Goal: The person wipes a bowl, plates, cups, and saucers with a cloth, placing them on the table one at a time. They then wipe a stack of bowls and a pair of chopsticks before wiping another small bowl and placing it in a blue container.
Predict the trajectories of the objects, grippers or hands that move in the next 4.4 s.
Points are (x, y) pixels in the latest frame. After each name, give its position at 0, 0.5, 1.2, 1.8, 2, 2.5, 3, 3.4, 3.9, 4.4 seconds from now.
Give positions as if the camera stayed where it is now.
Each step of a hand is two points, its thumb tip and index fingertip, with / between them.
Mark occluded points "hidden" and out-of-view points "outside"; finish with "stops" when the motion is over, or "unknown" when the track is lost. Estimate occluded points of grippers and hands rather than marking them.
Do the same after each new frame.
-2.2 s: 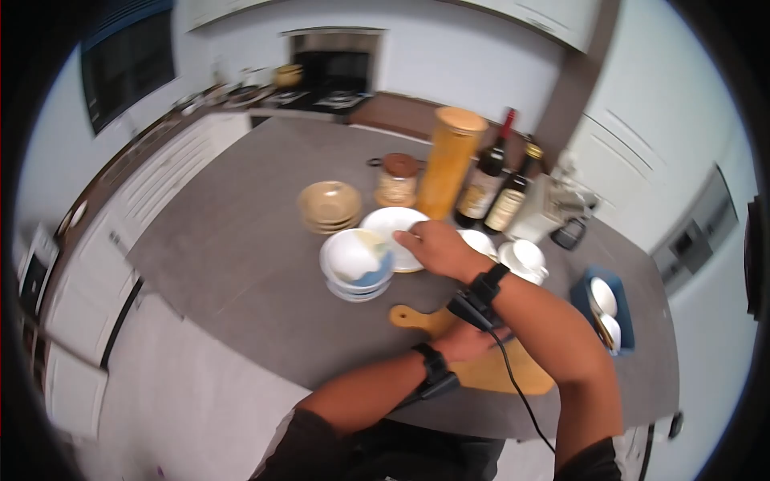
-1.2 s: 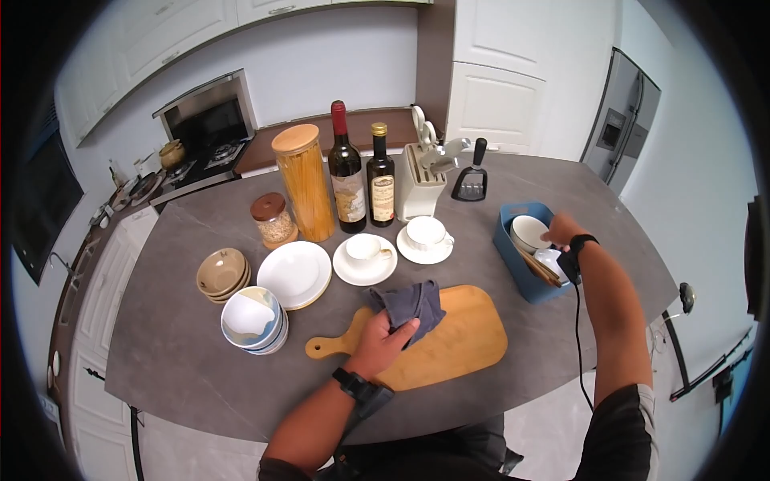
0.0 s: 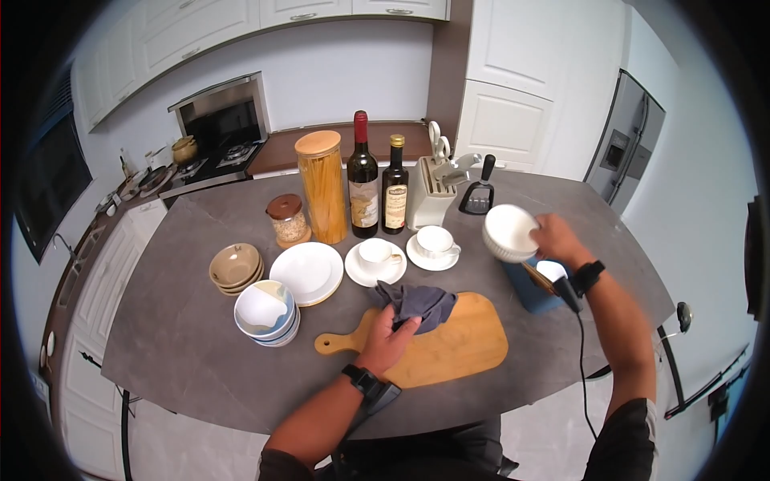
gray-blue cloth: (420, 304) (401, 318) (410, 334) (405, 323) stops
round white bowl with dark rim: (510, 232) (442, 321) (429, 318) stops
left hand: (419, 319)/(418, 306) (406, 324)/(400, 298) (400, 320)/(406, 290) (401, 323)/(407, 292) (405, 321)/(405, 290) (412, 319)/(408, 290) (410, 318)/(407, 290) (415, 320)/(411, 291) (412, 322)/(410, 290) (409, 321)/(404, 292)
right hand: (534, 233)/(535, 238) (465, 314)/(463, 308) (447, 319)/(436, 314) (444, 318)/(429, 305) (446, 318)/(433, 296) stops

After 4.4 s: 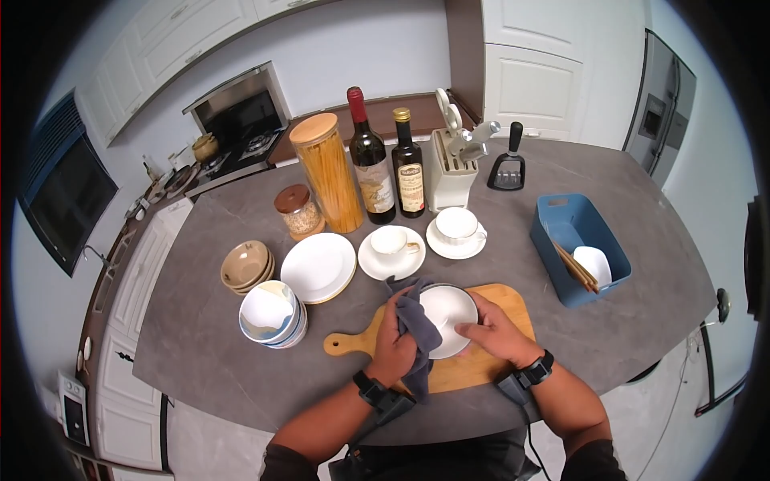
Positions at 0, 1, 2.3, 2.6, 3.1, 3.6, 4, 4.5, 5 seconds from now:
gray-blue cloth: (415, 327) (424, 325) (422, 324) (424, 322) (420, 327) (417, 323) (414, 322) (437, 290) (433, 312)
round white bowl with dark rim: (444, 320) (452, 329) (449, 325) (452, 320) (455, 319) (454, 316) (450, 318) (463, 311) (450, 303)
left hand: (418, 326)/(413, 291) (426, 330)/(427, 294) (424, 328)/(425, 292) (429, 327)/(424, 291) (435, 345)/(426, 304) (431, 331)/(429, 312) (421, 319)/(410, 300) (444, 347)/(459, 315) (453, 360)/(455, 327)
right hand: (461, 319)/(447, 299) (466, 317)/(456, 295) (467, 318)/(457, 301) (468, 315)/(459, 297) (470, 313)/(463, 289) (474, 309)/(469, 285) (467, 320)/(459, 295) (470, 314)/(456, 302) (465, 321)/(450, 291)

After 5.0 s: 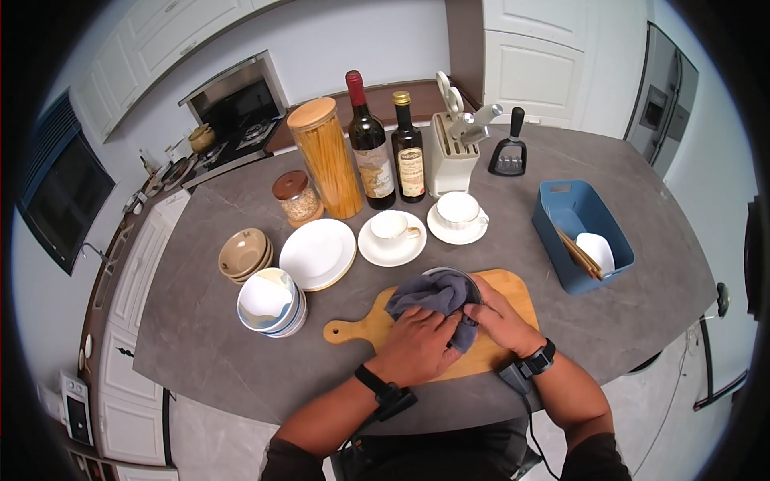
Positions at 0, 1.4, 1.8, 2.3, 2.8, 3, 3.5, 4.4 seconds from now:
gray-blue cloth: (436, 298) (426, 290) (415, 285) (420, 317) (432, 314) (423, 317) (425, 312) (428, 303)
round white bowl with dark rim: (452, 289) (459, 292) (478, 267) (358, 279) (251, 291) (253, 296) (259, 294) (259, 294)
left hand: (456, 348)/(458, 313) (435, 327)/(423, 311) (427, 316)/(413, 309) (425, 321)/(414, 303) (429, 324)/(424, 303) (430, 325)/(425, 298) (439, 322)/(438, 302) (435, 322)/(425, 307)
right hand: (468, 307)/(453, 276) (476, 284)/(465, 276) (504, 264)/(484, 269) (378, 256)/(378, 261) (259, 273)/(269, 273) (262, 280)/(272, 277) (267, 281)/(284, 282) (532, 187)/(540, 201)

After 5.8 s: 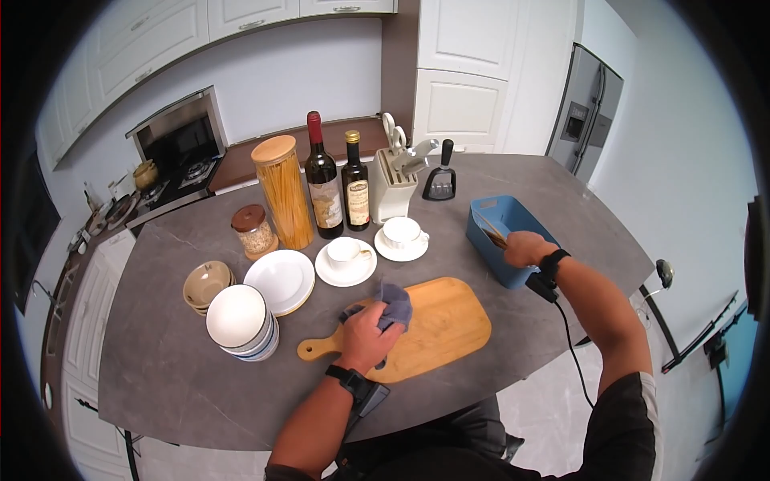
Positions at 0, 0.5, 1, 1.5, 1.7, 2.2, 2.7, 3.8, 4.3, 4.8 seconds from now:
gray-blue cloth: (392, 308) (392, 308) (389, 311) (392, 313) (392, 317) (370, 308) (388, 320) (389, 320) (383, 318) (396, 309)
bunch of wooden chopsticks: (494, 234) (489, 204) (411, 279) (381, 267) (326, 251) (270, 258) (261, 267) (265, 275) (271, 272) (288, 278)
left hand: (401, 322)/(390, 313) (400, 323)/(390, 312) (399, 324)/(386, 311) (400, 327)/(386, 318) (400, 330)/(389, 317) (383, 314)/(370, 309) (397, 335)/(389, 325) (400, 336)/(397, 308) (403, 332)/(398, 316) (406, 327)/(395, 322)
right hand: (512, 256)/(514, 255) (507, 242)/(518, 236) (448, 313)/(455, 301) (427, 303)/(430, 286) (373, 282)/(374, 266) (313, 273)/(313, 261) (302, 281)/(299, 268) (288, 296)/(303, 272) (291, 289)/(306, 268) (347, 260)/(359, 243)

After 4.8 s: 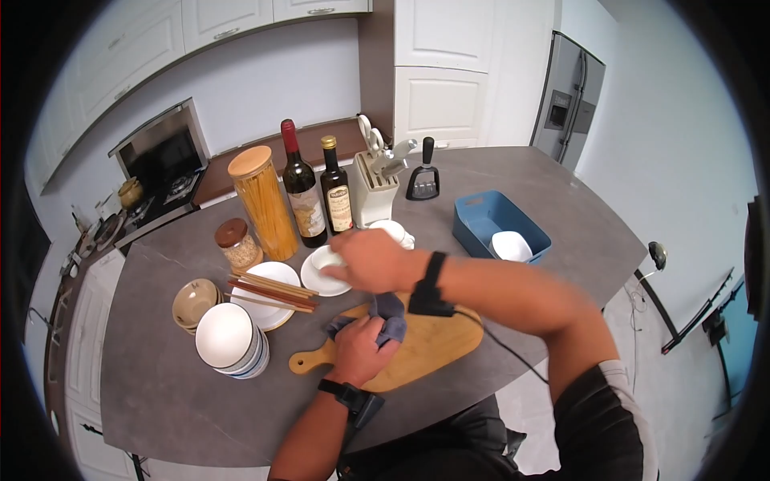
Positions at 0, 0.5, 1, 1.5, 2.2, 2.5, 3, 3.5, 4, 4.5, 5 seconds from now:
gray-blue cloth: (384, 317) (384, 314) (386, 313) (386, 313) (387, 312) (387, 312) (386, 312) (370, 313) stops
small white square bowl: (511, 247) (511, 247) (511, 248) (510, 248) (509, 246) (509, 244) (507, 216) (440, 296) (422, 303) (428, 280) (419, 287)
small white square bowl: hidden hidden hidden hidden hidden hidden (509, 236) (443, 318) (426, 323) (431, 302) (423, 309)
left hand: (395, 335)/(384, 331) (395, 333)/(382, 330) (395, 332)/(383, 331) (395, 332)/(384, 327) (395, 333)/(383, 328) (395, 333)/(383, 329) (393, 333)/(382, 329) (377, 319)/(368, 317) stops
right hand: (329, 273)/(340, 253) (517, 233)/(524, 226) (521, 251)/(526, 244) (518, 250)/(521, 246) (511, 242)/(511, 242) (513, 241)/(511, 240) (517, 212)/(512, 213) (446, 289)/(439, 282) (431, 292)/(426, 287) (438, 272)/(434, 270) (430, 279)/(425, 277)

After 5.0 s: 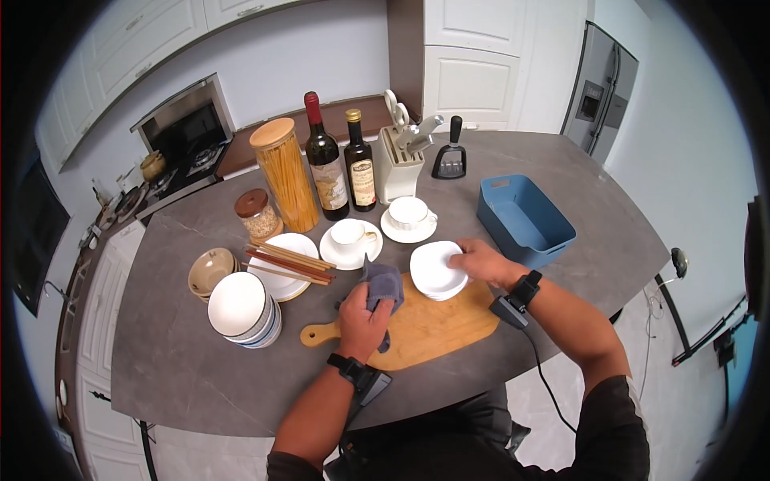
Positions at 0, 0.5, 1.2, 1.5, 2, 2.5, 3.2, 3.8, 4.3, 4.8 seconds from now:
gray-blue cloth: (383, 287) (384, 287) (369, 297) (369, 302) (349, 291) (360, 296) (367, 300) (372, 304) stops
small white square bowl: (438, 267) (439, 269) (425, 274) (395, 308) (373, 293) (381, 293) (391, 297) (397, 297) (393, 298) (392, 302)
left hand: (390, 295)/(381, 293) (390, 295)/(382, 292) (363, 296)/(358, 283) (371, 296)/(359, 284) (351, 287)/(342, 272) (360, 291)/(355, 278) (370, 294)/(362, 280) (377, 297)/(372, 286) (381, 301)/(367, 283) (375, 296)/(364, 297)
right hand: (449, 259)/(444, 257) (453, 258)/(455, 253) (446, 259)/(456, 251) (411, 305)/(416, 288) (384, 293)/(382, 267) (395, 299)/(396, 267) (405, 300)/(403, 274) (410, 293)/(412, 278) (409, 302)/(402, 272) (402, 299)/(404, 282)

